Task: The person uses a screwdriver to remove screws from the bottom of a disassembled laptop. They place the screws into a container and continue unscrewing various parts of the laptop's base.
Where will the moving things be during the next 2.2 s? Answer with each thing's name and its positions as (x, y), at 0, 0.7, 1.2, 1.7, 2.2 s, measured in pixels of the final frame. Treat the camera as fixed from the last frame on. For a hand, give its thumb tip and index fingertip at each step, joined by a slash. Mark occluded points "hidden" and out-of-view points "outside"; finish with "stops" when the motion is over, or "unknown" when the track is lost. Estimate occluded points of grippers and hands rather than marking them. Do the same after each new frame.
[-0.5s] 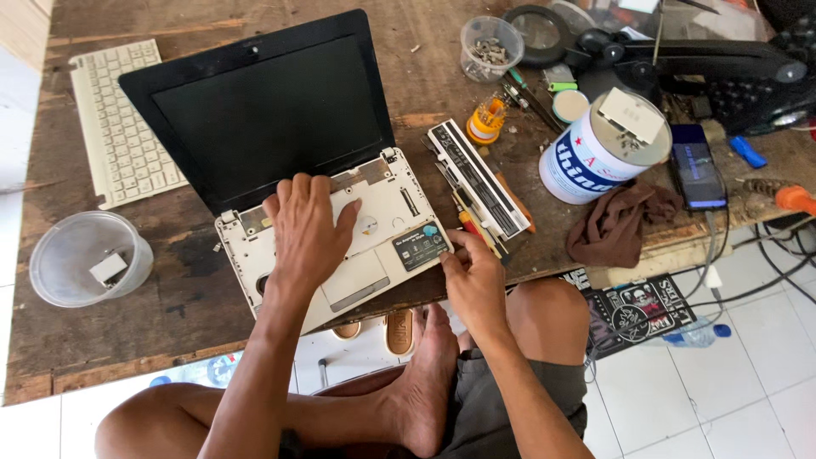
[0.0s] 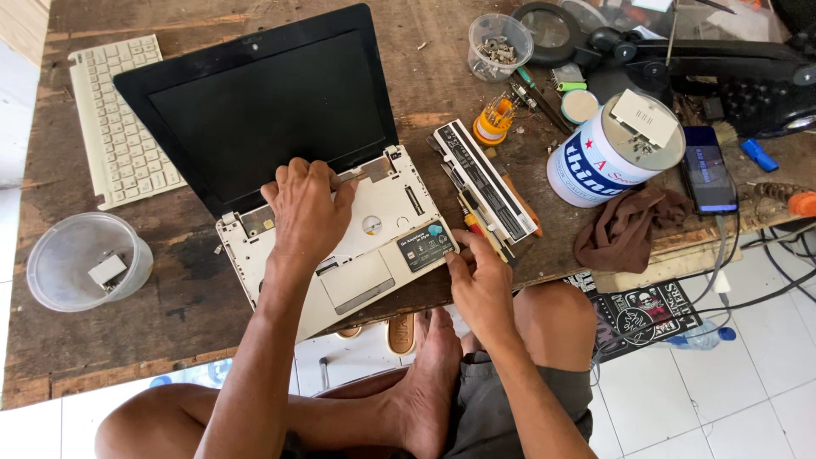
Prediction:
left hand: (350, 188)/(332, 190) (357, 189)/(346, 192) stops
right hand: (450, 257)/(450, 237) (464, 185)/(459, 176) (442, 170)/(449, 165) (437, 155)/(428, 145) (437, 169)/(436, 157)

